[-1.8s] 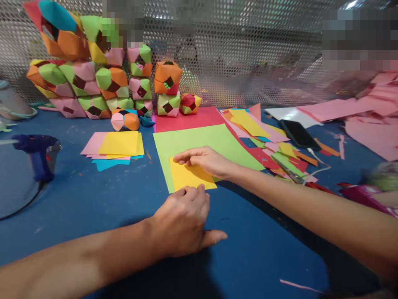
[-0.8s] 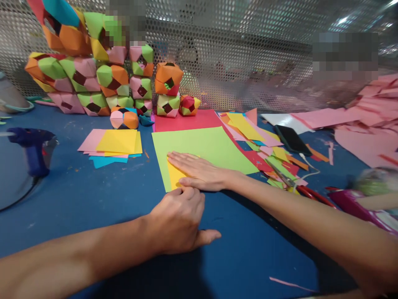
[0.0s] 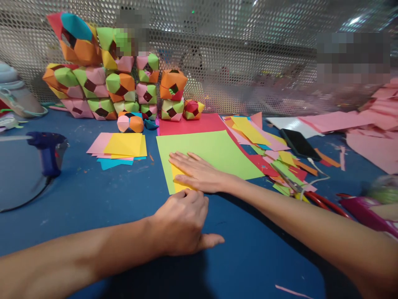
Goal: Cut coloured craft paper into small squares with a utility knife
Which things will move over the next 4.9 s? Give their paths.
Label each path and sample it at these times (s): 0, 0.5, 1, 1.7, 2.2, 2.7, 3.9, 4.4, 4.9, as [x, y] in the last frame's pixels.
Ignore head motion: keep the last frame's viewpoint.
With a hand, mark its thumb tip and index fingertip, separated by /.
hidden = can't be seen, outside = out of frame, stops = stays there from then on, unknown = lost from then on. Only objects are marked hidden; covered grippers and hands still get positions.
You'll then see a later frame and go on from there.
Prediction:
folded yellow paper square: [182, 178] [183, 177] [191, 176] [195, 178] [186, 172] [186, 176] [183, 179] [186, 178] [187, 180]
red and black utility knife: hidden hidden hidden [265, 200] [265, 200] [282, 203] [240, 180] [242, 181] [243, 182]
left hand: [226, 245]/[203, 210] [227, 245]/[203, 209] [225, 242]/[204, 205] [218, 228]/[201, 209] [195, 201]/[195, 197] [182, 195]/[181, 198] [188, 189]/[184, 175] [187, 187]/[186, 177] [188, 189]/[188, 175]
right hand: [173, 179]/[167, 159] [171, 173]/[174, 151] [181, 158]/[176, 149] [198, 165]/[194, 162] [195, 188]/[197, 186] [268, 206]/[258, 194] [242, 185]/[231, 179] [247, 187]/[232, 181] [248, 187]/[230, 180]

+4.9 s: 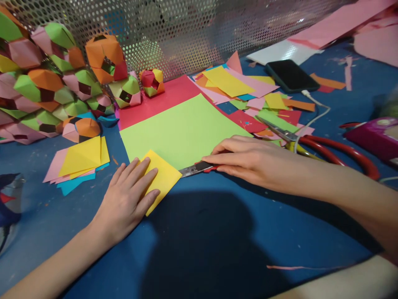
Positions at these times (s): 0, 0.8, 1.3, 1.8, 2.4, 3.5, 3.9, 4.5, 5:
folded yellow paper square: [155, 180] [156, 180] [146, 178] [144, 188] [144, 186] [148, 177] [150, 178] [152, 179] [160, 180]
red and black utility knife: [211, 164] [210, 164] [211, 155] [217, 157] [217, 157] [217, 157] [215, 157] [211, 164] [211, 171]
left hand: [156, 191]/[157, 172] [159, 201]/[157, 170] [164, 224]/[168, 205] [180, 246]/[174, 216] [173, 241]/[159, 230] [144, 174]/[145, 169] [143, 179]/[145, 169] [142, 181]/[144, 167] [158, 196]/[171, 179]
right hand: [219, 169]/[202, 163] [218, 169]/[202, 163] [213, 162]/[202, 154] [180, 218]/[161, 209] [170, 233]/[158, 205] [178, 222]/[168, 201] [215, 161]/[209, 151] [214, 167]/[203, 161] [219, 171]/[205, 166]

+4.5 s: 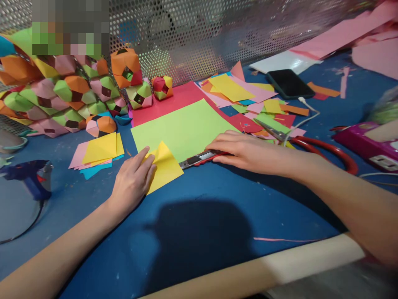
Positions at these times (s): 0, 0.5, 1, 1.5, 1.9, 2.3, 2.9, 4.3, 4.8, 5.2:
red and black utility knife: [211, 155] [211, 161] [212, 163] [216, 175] [214, 175] [215, 174] [216, 174] [216, 193] [214, 196] [213, 196]
left hand: [153, 168]/[155, 157] [166, 181]/[177, 168] unknown
right hand: [214, 158]/[206, 155] [218, 161]/[207, 159] [215, 168]/[204, 164] [223, 179]/[207, 171] [223, 179]/[207, 171] [223, 179]/[206, 171] [226, 179]/[209, 171] [228, 198]/[211, 186] [227, 204]/[211, 190] [226, 203]/[210, 190]

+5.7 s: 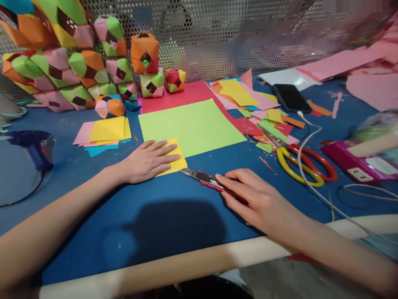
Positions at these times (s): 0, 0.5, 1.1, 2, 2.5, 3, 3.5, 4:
red and black utility knife: [215, 184] [211, 186] [200, 189] [183, 191] [175, 193] [214, 144] [217, 146] [217, 146]
left hand: [169, 167]/[179, 157] [169, 166]/[180, 157] [168, 168]/[180, 160] [168, 169]/[181, 161] [169, 169]/[181, 160] [169, 169]/[175, 158] [169, 178]/[168, 161] [162, 163]/[164, 165]
right hand: [224, 192]/[212, 178] [221, 194]/[208, 180] [214, 196]/[201, 183] [201, 197]/[189, 185] [189, 197]/[176, 186] [224, 153]/[218, 141] [185, 170]/[181, 168] [182, 163]/[178, 157]

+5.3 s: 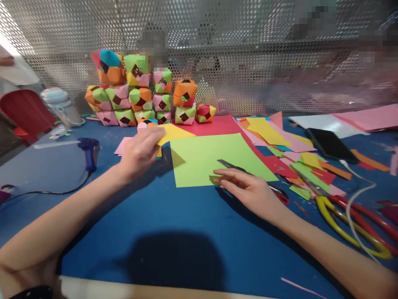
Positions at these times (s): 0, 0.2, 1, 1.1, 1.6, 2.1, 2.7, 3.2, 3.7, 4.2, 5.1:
folded yellow paper square: [172, 133] [149, 147] stops
red and black utility knife: [249, 176] [249, 176] [248, 172] [245, 173] [267, 152] [288, 169] stops
large light green paper sheet: [215, 159] [215, 159] [215, 159] [215, 159] [220, 156] [221, 161] [224, 173] [204, 172] [204, 173] [206, 184] [215, 185]
left hand: [157, 143]/[167, 139] [141, 142]/[144, 146] [187, 181]/[185, 163] [191, 190]/[189, 171] [189, 178]/[187, 175] [183, 171]/[184, 172] [173, 154]/[167, 150] [165, 160]/[163, 151] [164, 163]/[164, 151] [166, 169]/[170, 146] [158, 182]/[166, 175]
right hand: [221, 182]/[213, 174] [219, 187]/[210, 184] [241, 174]/[234, 166] [242, 177]/[237, 170] [270, 156]/[261, 151] [229, 184]/[222, 163] [225, 202]/[218, 200] [240, 178]/[249, 190] [243, 161]/[238, 165] [188, 144]/[182, 137] [223, 186]/[213, 188]

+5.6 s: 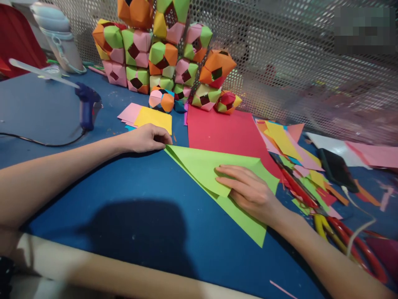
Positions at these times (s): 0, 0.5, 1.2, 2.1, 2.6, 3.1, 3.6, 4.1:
left hand: [164, 148]/[170, 148] [166, 146]/[171, 147] [166, 143]/[169, 148] [171, 142]/[172, 146] [170, 141]/[172, 144] [171, 141]/[171, 143] [171, 141]/[172, 144] [165, 139]/[170, 141]
right hand: [232, 185]/[214, 182] [238, 184]/[219, 183] [236, 185]/[220, 183] [237, 190]/[223, 185] [237, 194]/[223, 188] [237, 195]/[223, 187] [234, 195]/[223, 187] [226, 198]/[224, 190]

